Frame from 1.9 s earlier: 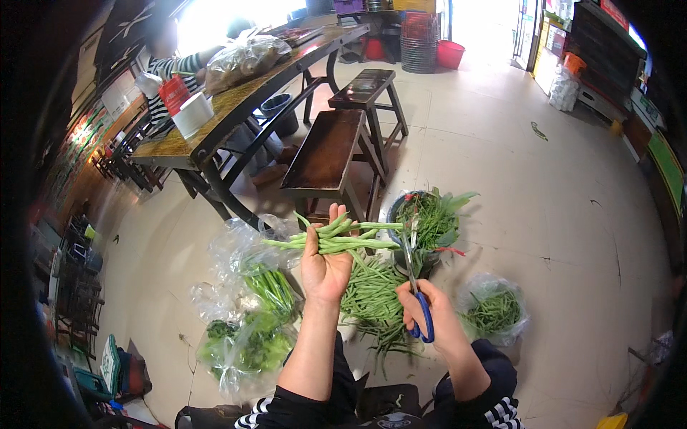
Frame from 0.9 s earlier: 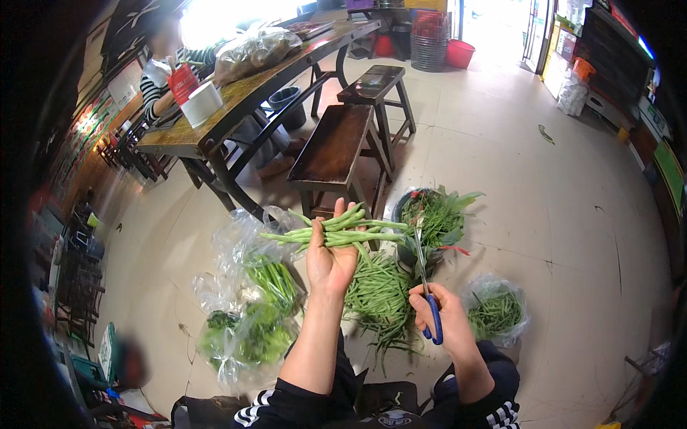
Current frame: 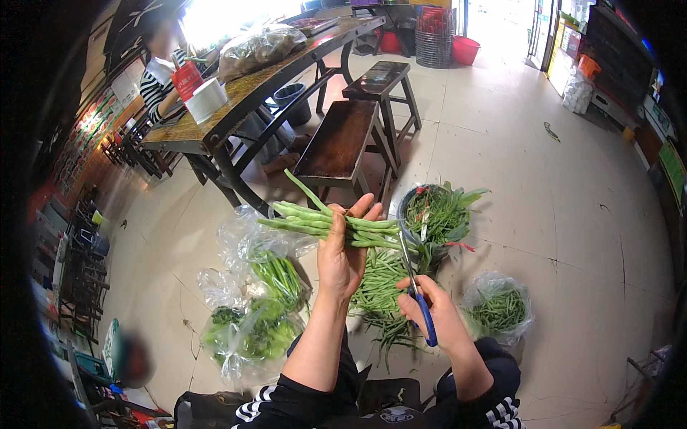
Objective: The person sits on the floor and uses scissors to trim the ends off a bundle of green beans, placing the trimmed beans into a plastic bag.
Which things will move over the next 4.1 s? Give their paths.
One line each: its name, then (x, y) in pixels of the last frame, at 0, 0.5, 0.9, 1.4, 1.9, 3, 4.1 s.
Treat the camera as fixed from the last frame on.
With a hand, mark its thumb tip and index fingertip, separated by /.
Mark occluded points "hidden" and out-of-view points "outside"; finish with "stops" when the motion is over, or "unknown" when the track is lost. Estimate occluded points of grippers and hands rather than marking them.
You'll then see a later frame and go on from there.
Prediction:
blue-handled scissors: (415, 287) (443, 277) (464, 267) (483, 259) (514, 305) (485, 334) (488, 345)
bundle of green beans: (337, 226) (350, 231) (380, 250) (446, 293) (486, 325) (490, 286) (501, 305)
left hand: (332, 214)/(344, 210) (335, 215)/(345, 211) (359, 220)/(367, 220) (456, 301)/(458, 297) (481, 339)/(480, 338) (485, 297)/(488, 295) (496, 312)/(493, 296)
right hand: (397, 299)/(400, 290) (425, 278)/(425, 279) (438, 276)/(442, 264) (467, 254)/(464, 246) (497, 304)/(504, 294) (483, 330)/(475, 325) (485, 342)/(479, 346)

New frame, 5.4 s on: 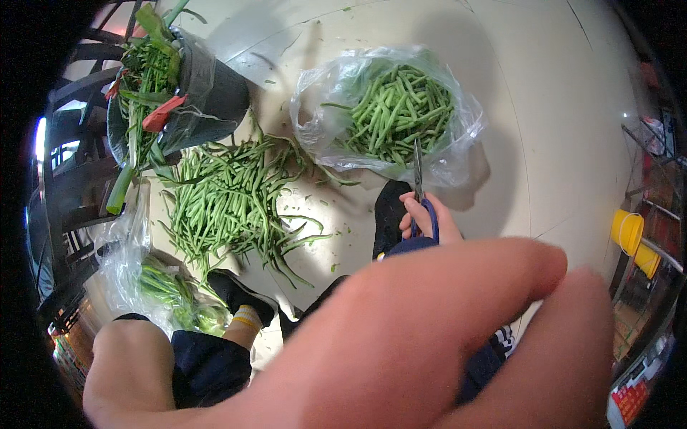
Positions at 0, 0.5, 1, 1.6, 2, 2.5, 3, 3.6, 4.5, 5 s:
blue-handled scissors: (419, 193) (409, 188) (395, 152) (222, 283) (262, 261) (232, 276) (236, 269) (235, 260) (229, 260) (236, 259)
bundle of green beans: hidden hidden hidden (197, 262) (216, 278) (220, 266) (219, 260) (189, 223) (189, 232) (192, 241)
left hand: outside/(526, 385) (195, 312)/(207, 293) (223, 263)/(207, 243) (209, 269)/(189, 262) (220, 284)/(213, 287) (222, 268)/(227, 271) (218, 260)/(221, 265) (185, 221)/(186, 229) (195, 234)/(197, 239) (196, 237)/(202, 244)
right hand: (406, 198)/(403, 203) (402, 200)/(398, 201) (385, 163)/(389, 167) (243, 334)/(263, 271) (272, 303)/(287, 258) (248, 321)/(258, 270) (254, 315)/(259, 261) (264, 317)/(256, 256) (252, 314)/(252, 251) (259, 312)/(257, 253)

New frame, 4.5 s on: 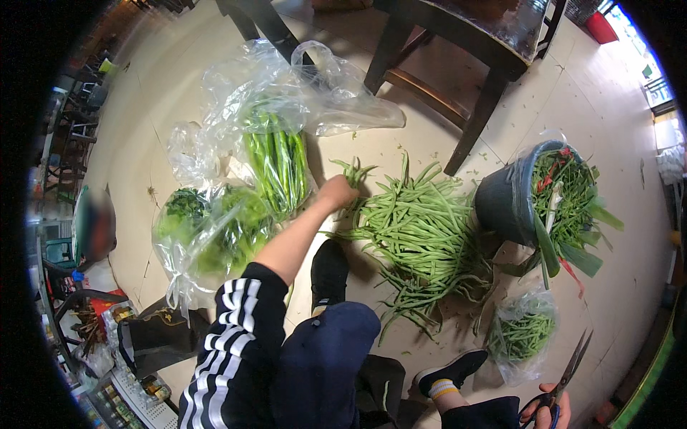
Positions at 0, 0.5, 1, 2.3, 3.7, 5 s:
blue-handled scissors: (559, 388) (559, 389) (558, 389) (564, 410) (547, 400) (626, 381)
bundle of green beans: (351, 181) (333, 181) (363, 145) (390, 330) (446, 258) (556, 407)
left hand: (356, 192)/(343, 191) (343, 188)/(332, 193) (375, 156)/(361, 147) (388, 328)/(391, 325) (446, 291)/(465, 267) (559, 421)/(571, 385)
right hand: (544, 404)/(546, 382) (545, 405)/(546, 384) (544, 407)/(548, 385) (546, 425)/(549, 403) (528, 412)/(538, 393) (606, 396)/(624, 366)

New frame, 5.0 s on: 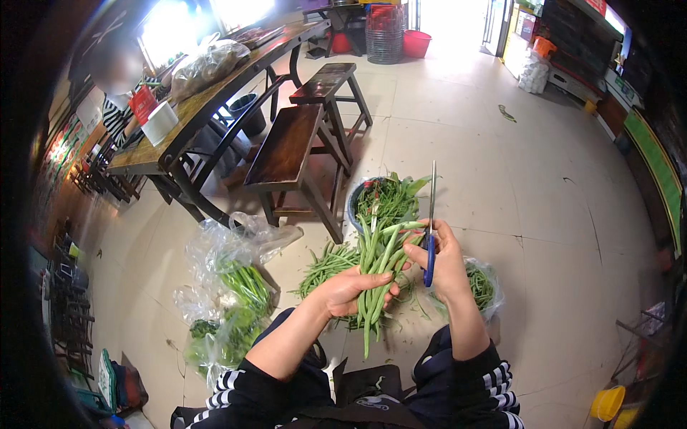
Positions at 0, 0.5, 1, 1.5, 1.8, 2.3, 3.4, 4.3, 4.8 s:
blue-handled scissors: (432, 227) (410, 259) (407, 259) (395, 262) (394, 262) (391, 269) (394, 258) (401, 270) (406, 260)
bundle of green beans: (375, 272) (327, 242) (327, 245) (334, 237) (329, 234) (331, 241) (337, 240) (344, 248) (341, 242)
left hand: (386, 276)/(402, 265) (340, 241)/(350, 236) (340, 240)/(349, 237) (349, 245)/(352, 243) (346, 245)/(347, 241) (349, 248)/(351, 244) (353, 249)/(356, 244) (334, 258)/(347, 231) (339, 256)/(344, 230)
right hand: (407, 244)/(415, 226) (397, 268)/(398, 261) (393, 270)/(395, 267) (383, 268)/(384, 272) (381, 272)/(385, 276) (378, 281)/(382, 277) (387, 264)/(380, 272) (388, 283)/(396, 278) (390, 276)/(396, 267)

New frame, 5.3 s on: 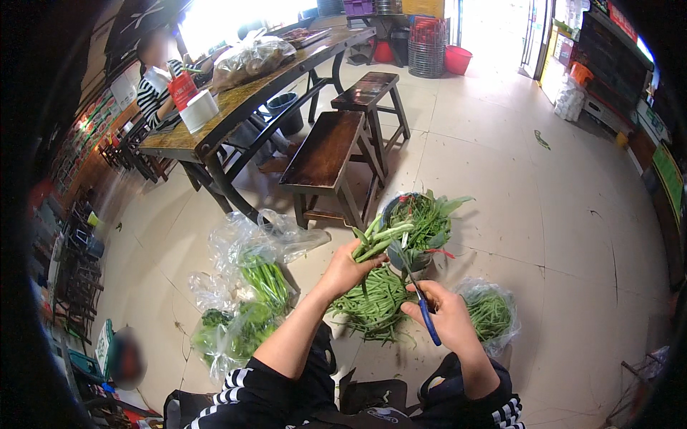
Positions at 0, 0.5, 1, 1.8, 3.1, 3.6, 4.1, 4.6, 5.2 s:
blue-handled scissors: (419, 291) (421, 288) (418, 290) (406, 291) (448, 269) (457, 261) (441, 280) (451, 262) (465, 262)
bundle of green beans: (369, 248) (374, 258) (366, 254) (365, 261) (381, 277) (402, 310) (404, 316) (403, 307) (402, 291)
left hand: (382, 259)/(380, 249) (375, 268)/(377, 252) (366, 263)/(365, 250) (357, 264)/(367, 244) (390, 287)/(402, 275) (404, 320)/(425, 312) (410, 329)/(428, 327) (411, 330)/(430, 306) (414, 302)/(421, 299)
right hand: (404, 307)/(413, 293) (408, 303)/(416, 295) (409, 304)/(425, 284) (397, 304)/(414, 289) (426, 275)/(432, 262) (434, 275)/(442, 255) (423, 286)/(427, 267) (435, 282)/(434, 267) (450, 268)/(450, 258)

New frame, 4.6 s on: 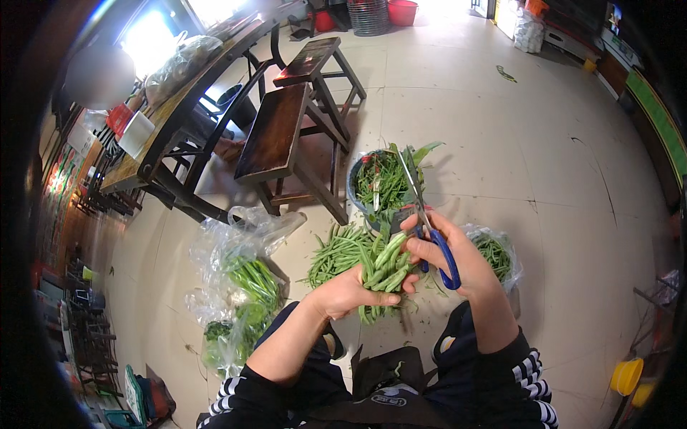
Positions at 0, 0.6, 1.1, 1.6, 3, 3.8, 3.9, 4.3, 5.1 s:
blue-handled scissors: (424, 217) (441, 213) (413, 240) (362, 253) (356, 254) (365, 248) (367, 247) (367, 243) (363, 252)
bundle of green beans: (382, 279) (378, 260) (312, 202) (302, 196) stops
left hand: (397, 303)/(413, 271) (393, 270)/(402, 264) (286, 196)/(298, 182) (279, 192)/(287, 178) (278, 192)/(289, 178) (280, 192)/(291, 179) (280, 190)/(291, 178) (278, 184)/(291, 170) (274, 192)/(284, 178)
right hand: (410, 244)/(407, 226) (425, 224)/(423, 212) (389, 243)/(393, 232) (347, 270)/(357, 259) (342, 266)/(347, 265) (349, 261)/(359, 252) (349, 260)/(359, 253) (352, 256)/(362, 248) (345, 260)/(354, 258)

